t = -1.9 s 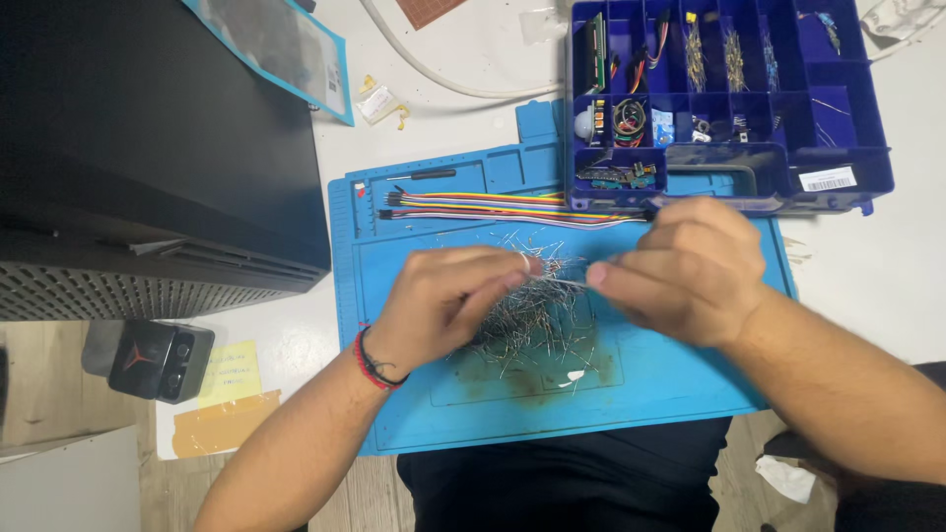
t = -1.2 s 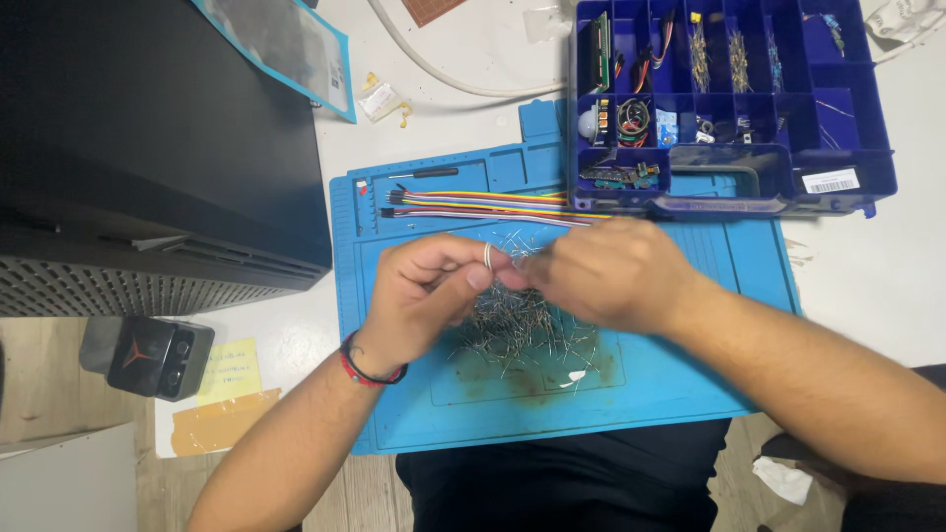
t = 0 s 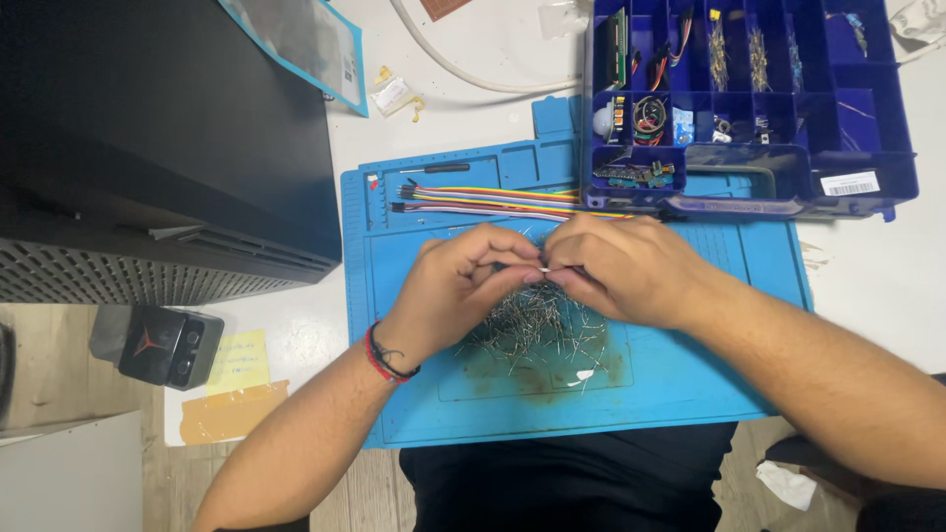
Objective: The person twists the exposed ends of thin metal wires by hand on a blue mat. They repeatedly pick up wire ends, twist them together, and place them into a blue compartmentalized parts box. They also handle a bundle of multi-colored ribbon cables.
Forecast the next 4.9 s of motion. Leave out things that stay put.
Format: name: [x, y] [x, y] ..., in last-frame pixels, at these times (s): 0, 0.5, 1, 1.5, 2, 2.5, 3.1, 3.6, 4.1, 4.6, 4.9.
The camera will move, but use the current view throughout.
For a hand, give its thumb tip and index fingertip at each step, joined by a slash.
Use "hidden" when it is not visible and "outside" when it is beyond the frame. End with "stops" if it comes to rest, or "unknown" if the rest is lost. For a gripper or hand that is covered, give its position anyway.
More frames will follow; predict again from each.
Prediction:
white jumper wire: [544, 269] [543, 260] [545, 254] [541, 248] [541, 247] [535, 253] [532, 245] [630, 144] [642, 124] stops
left hand: [535, 272]/[540, 253] [529, 262]/[540, 256] [529, 253]/[532, 246] [526, 252]/[529, 239] [529, 255]/[538, 232] [538, 271]/[541, 250] [529, 257]/[543, 243] [533, 264]/[530, 224] [529, 258]/[527, 231] [524, 254]/[522, 230] [519, 250]/[518, 228]
right hand: [553, 270]/[556, 265] [566, 240]/[558, 239] [561, 245]/[550, 239] [557, 255]/[551, 237] [565, 231]/[553, 232] [560, 238]/[550, 247] [552, 246]/[549, 240] [660, 138]/[654, 135] [656, 113]/[659, 109] [686, 130]/[642, 107] [684, 145]/[647, 122]

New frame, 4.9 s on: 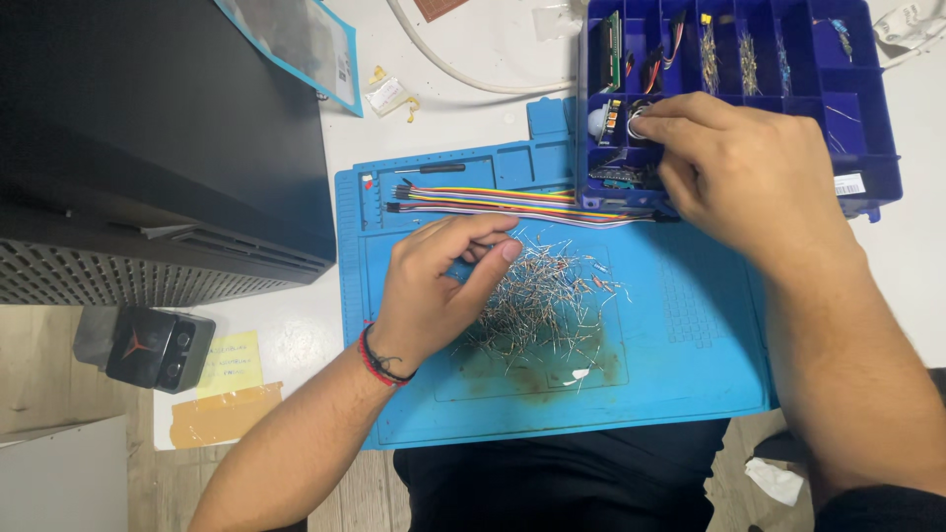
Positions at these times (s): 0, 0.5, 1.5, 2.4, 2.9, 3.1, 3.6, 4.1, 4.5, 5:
left hand: [516, 249]/[514, 227] [513, 247]/[513, 227] [432, 228]/[425, 229] [495, 263]/[493, 263] [509, 261]/[522, 259] [456, 239]/[454, 236] [456, 242]/[448, 245] [442, 249]/[438, 261] [484, 241]/[477, 242] [506, 243]/[511, 244]
right hand: [677, 146]/[641, 124] [671, 132]/[654, 120] [669, 138]/[656, 134] [564, 266]/[557, 239] [544, 273]/[547, 275] [538, 287]/[542, 279] [545, 274]/[550, 271] [536, 251]/[555, 245] [507, 263]/[505, 239] [508, 250]/[514, 237]

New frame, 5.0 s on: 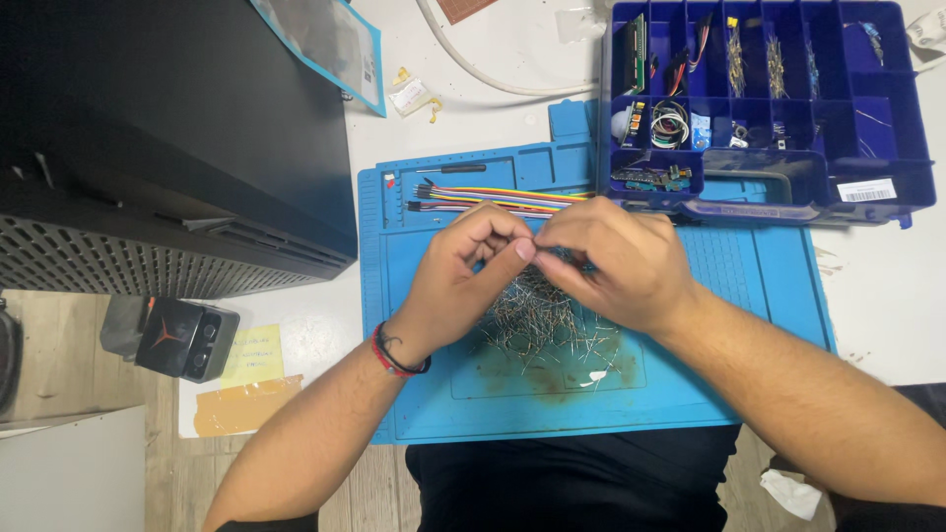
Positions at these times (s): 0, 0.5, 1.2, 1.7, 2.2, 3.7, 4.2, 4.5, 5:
left hand: [528, 243]/[533, 244] [522, 240]/[531, 227] [537, 241]/[537, 232] [532, 243]/[529, 235] [539, 252]/[533, 233] [525, 237]/[519, 230] [524, 242]/[518, 237] stops
right hand: [530, 250]/[537, 238] [535, 244]/[533, 246] [548, 240]/[549, 235] [545, 234]/[547, 225] [546, 229]/[550, 224] [547, 232]/[548, 231] [544, 243]/[550, 241] [547, 240]/[552, 238] [541, 242]/[547, 245]

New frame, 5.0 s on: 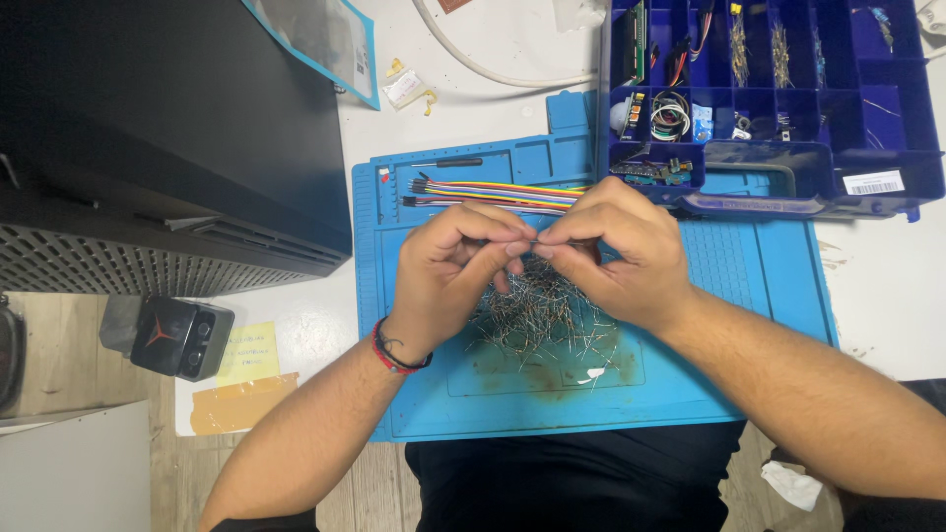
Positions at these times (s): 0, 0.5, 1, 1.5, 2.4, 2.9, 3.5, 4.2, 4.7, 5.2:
left hand: [522, 242]/[517, 238] [523, 248]/[519, 241] [516, 239]/[518, 221] [513, 237]/[523, 230] [519, 243]/[516, 237] [528, 246]/[533, 238] stops

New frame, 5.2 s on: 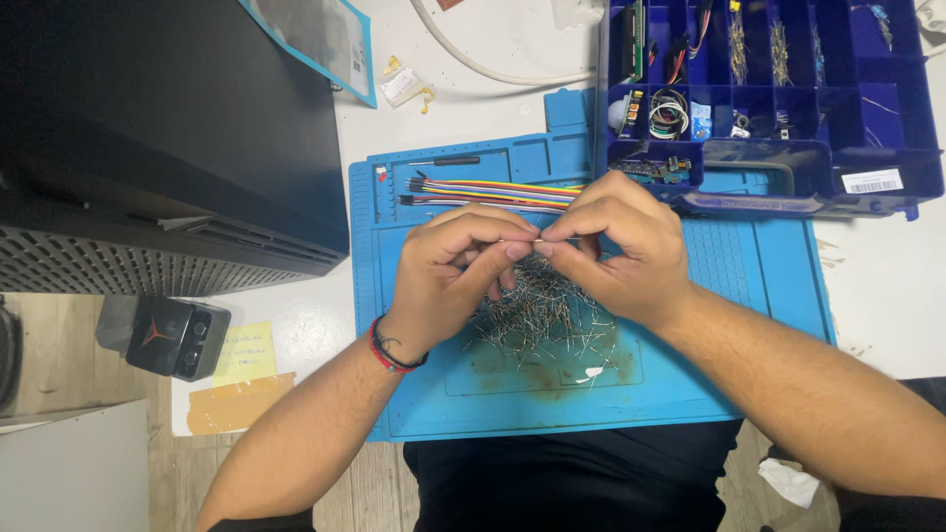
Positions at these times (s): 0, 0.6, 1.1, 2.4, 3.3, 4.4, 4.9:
left hand: [523, 244]/[529, 237] [481, 213]/[487, 207] [524, 235]/[528, 232] [534, 248]/[534, 238] [533, 253]/[538, 244] [540, 264]/[545, 251] [537, 249]/[539, 240]
right hand: [541, 235]/[549, 235] [691, 117]/[676, 138] [818, 28]/[834, 22] [550, 264]/[556, 233] [545, 259]/[540, 219] [550, 241]/[556, 247] [549, 239]/[548, 240]

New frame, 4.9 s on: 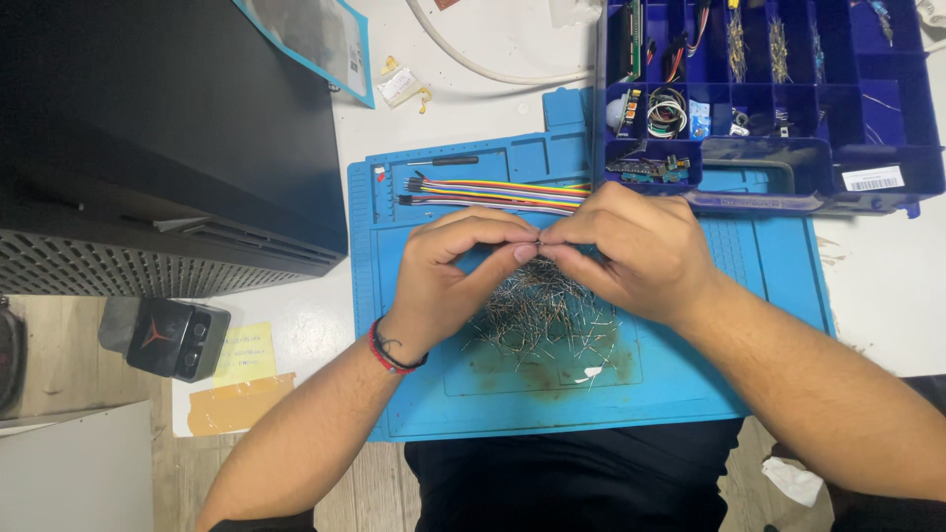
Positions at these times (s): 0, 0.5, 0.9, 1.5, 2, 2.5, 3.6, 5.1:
right hand: [546, 237]/[546, 238] [544, 244]/[549, 248] [544, 239]/[549, 243] [546, 243]/[552, 249] [544, 235]/[541, 237] [545, 239]/[546, 241] [544, 248]/[551, 251] [550, 253]/[560, 263]

